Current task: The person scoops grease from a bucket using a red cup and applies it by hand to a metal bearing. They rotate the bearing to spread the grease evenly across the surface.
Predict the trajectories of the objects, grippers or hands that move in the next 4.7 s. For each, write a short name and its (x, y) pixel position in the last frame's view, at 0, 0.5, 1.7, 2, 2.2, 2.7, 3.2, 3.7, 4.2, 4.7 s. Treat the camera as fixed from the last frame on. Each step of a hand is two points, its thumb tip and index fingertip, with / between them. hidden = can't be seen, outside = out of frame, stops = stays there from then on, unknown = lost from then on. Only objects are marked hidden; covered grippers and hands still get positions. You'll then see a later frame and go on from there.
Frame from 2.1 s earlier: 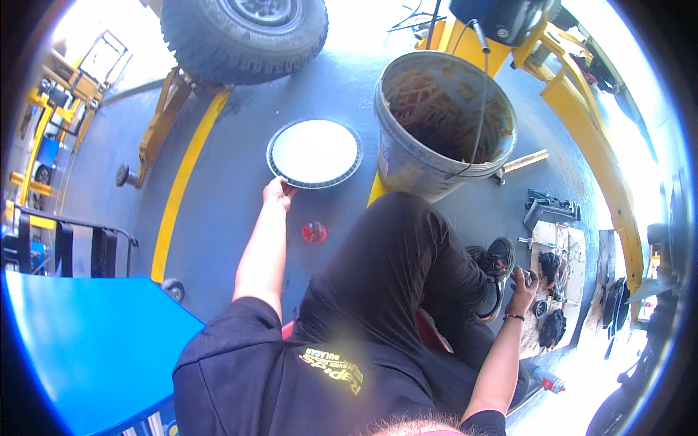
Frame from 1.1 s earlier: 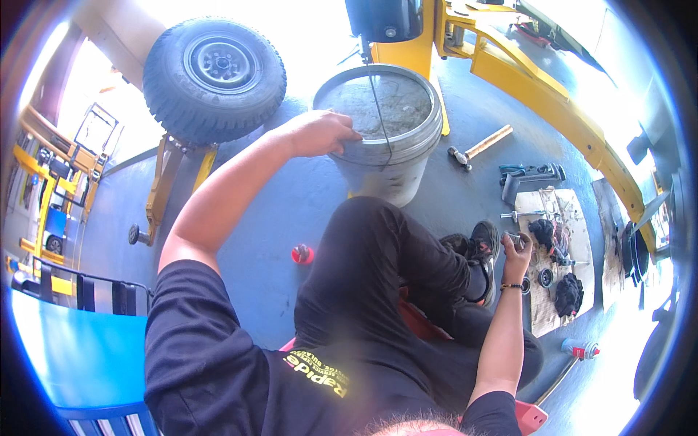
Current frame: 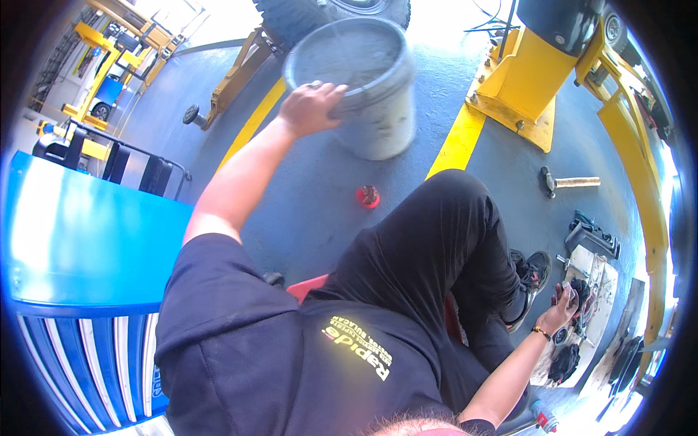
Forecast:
round gray bucket lid: (345, 57) (188, 90) stops
gray plastic grease bucket: (360, 93) (218, 113) stops
small red grease cup: (368, 197) (368, 197) (368, 197) (368, 197) (367, 198) (359, 192) (504, 91) (544, 288) (551, 293) (551, 293)
tapered roller bearing: (568, 294) (581, 295) hidden hidden hidden (610, 378) (571, 356) (560, 342) (575, 323) (593, 301)
left hand: (335, 120)/(341, 86) (281, 114)/(294, 118) (353, 263)/(336, 243) (374, 217)/(355, 196) (356, 199)/(351, 200) (351, 184)/(342, 189) (495, 88)/(484, 76) (544, 278)/(543, 269) (582, 284)/(573, 292) (597, 282)/(595, 292)
right hand: (569, 288)/(572, 288) (594, 306)/(590, 292) (458, 207)/(461, 188) (506, 271)/(516, 256) (550, 412)/(564, 404) (609, 385)/(620, 371) (583, 353)/(574, 351) (570, 337)/(558, 338) (583, 329)/(572, 322) (594, 305)/(596, 300)

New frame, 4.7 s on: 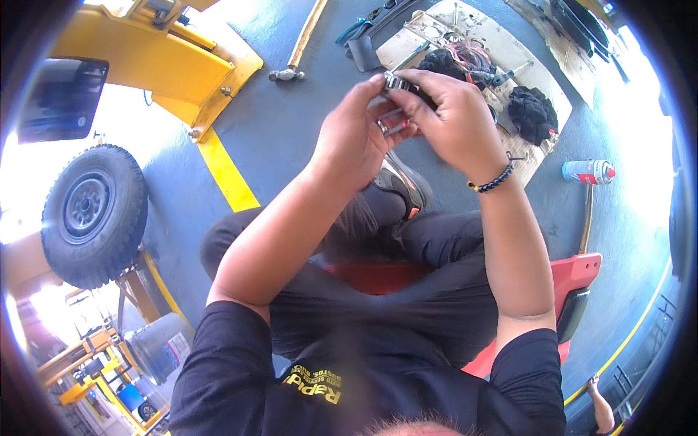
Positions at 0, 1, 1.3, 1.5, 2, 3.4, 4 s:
tapered roller bearing: (401, 87) (355, 67) (371, 78) (369, 78) (310, 75) (292, 82) (295, 79)
stained cardboard sheet: (480, 82) (480, 82) (480, 82) (480, 82) (480, 82) (480, 82) (471, 68)
left hand: (367, 75)/(390, 78) (333, 64)/(347, 69) (356, 70)/(364, 78) (354, 70)/(362, 78) (292, 68)/(304, 75) (273, 77)/(286, 81) (276, 75)/(289, 79)
right hand: (401, 93)/(405, 79) (410, 132)/(411, 94) (411, 134)/(405, 99) (404, 140)/(395, 104) (434, 101)/(443, 82) (415, 75)/(417, 67) (392, 76)/(385, 56)

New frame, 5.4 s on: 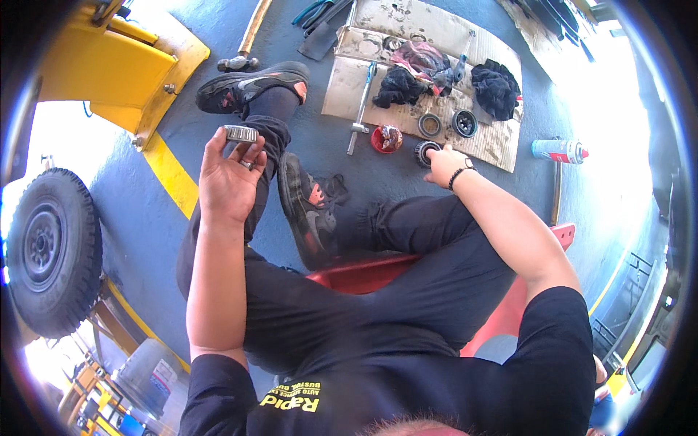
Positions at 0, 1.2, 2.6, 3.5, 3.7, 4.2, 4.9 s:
tapered roller bearing: (240, 135) (249, 125) (249, 128) (254, 129) (254, 128) (252, 130) (250, 132)
tapered roller bearing: (428, 154) (496, 147) stops
bunch of black and red rags: (414, 76) (414, 72) (424, 53) outside outside (381, 9) (381, 9)
metal socket wrench with blue band: (362, 108) (362, 108) (362, 108) (362, 108) (362, 108) (363, 106) (389, 42)
left hand: (217, 130)/(235, 129) (229, 123)/(239, 122) (228, 125)/(236, 121) (238, 126)/(241, 120) (240, 125)/(244, 119) (238, 127)/(240, 119) (233, 131)/(237, 123)
right hand: (427, 174)/(432, 160) (388, 94)/(394, 71) (425, 70)/(435, 60) outside (408, 7)/outside (357, 153)/(364, 125) (436, 27)/(417, 33)

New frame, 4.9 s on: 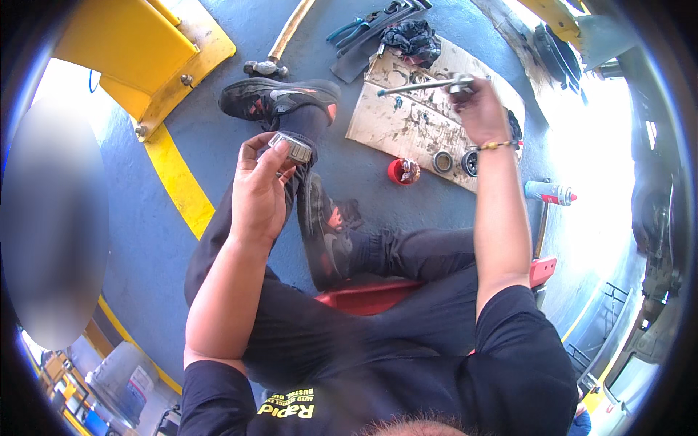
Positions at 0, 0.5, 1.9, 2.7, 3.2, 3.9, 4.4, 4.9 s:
tapered roller bearing: (291, 148) (292, 147) (329, 157) (450, 235) (484, 170) (371, 110) (354, 117) (358, 117)
metal socket wrench with blue band: (434, 85) (480, 67) (454, 64) stops
left hand: (275, 143)/(276, 135) (276, 142)/(277, 135) (294, 162)/(320, 123) (441, 253)/(479, 219) (450, 207)/(437, 162) (357, 100)/(368, 103) (339, 104)/(359, 108) (346, 105)/(362, 111)
right hand: (472, 76)/(454, 78) (470, 80)/(472, 71) (516, 119)/(521, 128) (466, 246)/(448, 208) (501, 186)/(491, 157) (419, 189)/(407, 173) (421, 183)/(414, 164) (416, 187)/(401, 174)

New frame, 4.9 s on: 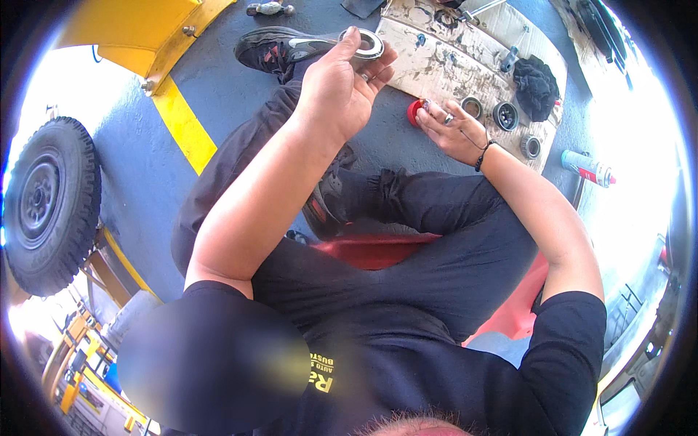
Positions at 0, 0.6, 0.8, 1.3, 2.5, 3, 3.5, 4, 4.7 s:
tapered roller bearing: (363, 46) (382, 71) (384, 75) (367, 69) (395, 47) (395, 9) outside outside (489, 139)
left hand: (348, 33)/(368, 39) (366, 56)/(387, 64) (368, 57)/(388, 67) (342, 58)/(375, 58) (360, 48)/(400, 38) (356, 29)/outside outside (313, 1)/outside (257, 84)/(345, 53)
right hand: (440, 133)/(424, 116) (429, 135)/(428, 123) (427, 131)/(429, 124) (424, 129)/(431, 110) (434, 191)/(464, 139) (555, 204)/(548, 123) (581, 162)/(561, 101) (562, 179)/(534, 89) (498, 164)/(488, 129)

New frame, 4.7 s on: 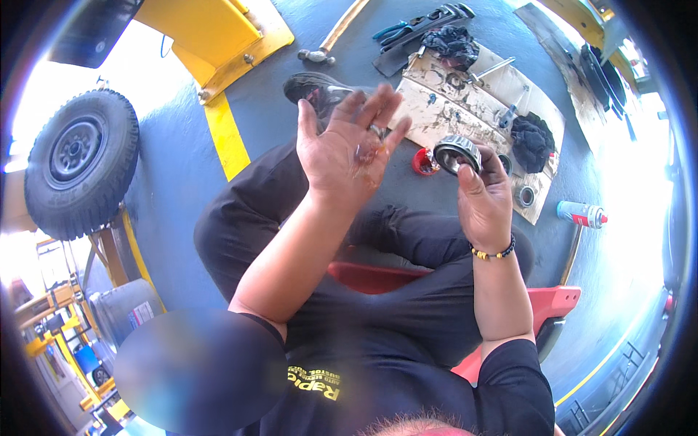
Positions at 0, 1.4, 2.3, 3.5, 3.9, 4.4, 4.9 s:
tapered roller bearing: (457, 156) (439, 142) (424, 136) (451, 167) (448, 171) (445, 180) (442, 171)
left hand: (303, 106)/(362, 94) (244, 101)/(290, 72) (260, 104)/(306, 74) (260, 100)/(317, 71) (257, 100)/(310, 70) stops
right hand: (463, 172)/(458, 151) (478, 145)/(418, 129) (446, 153)/(430, 130) (494, 193)/(453, 193) (402, 204)/(431, 181) (396, 206)/(425, 183) (422, 223)/(422, 193)

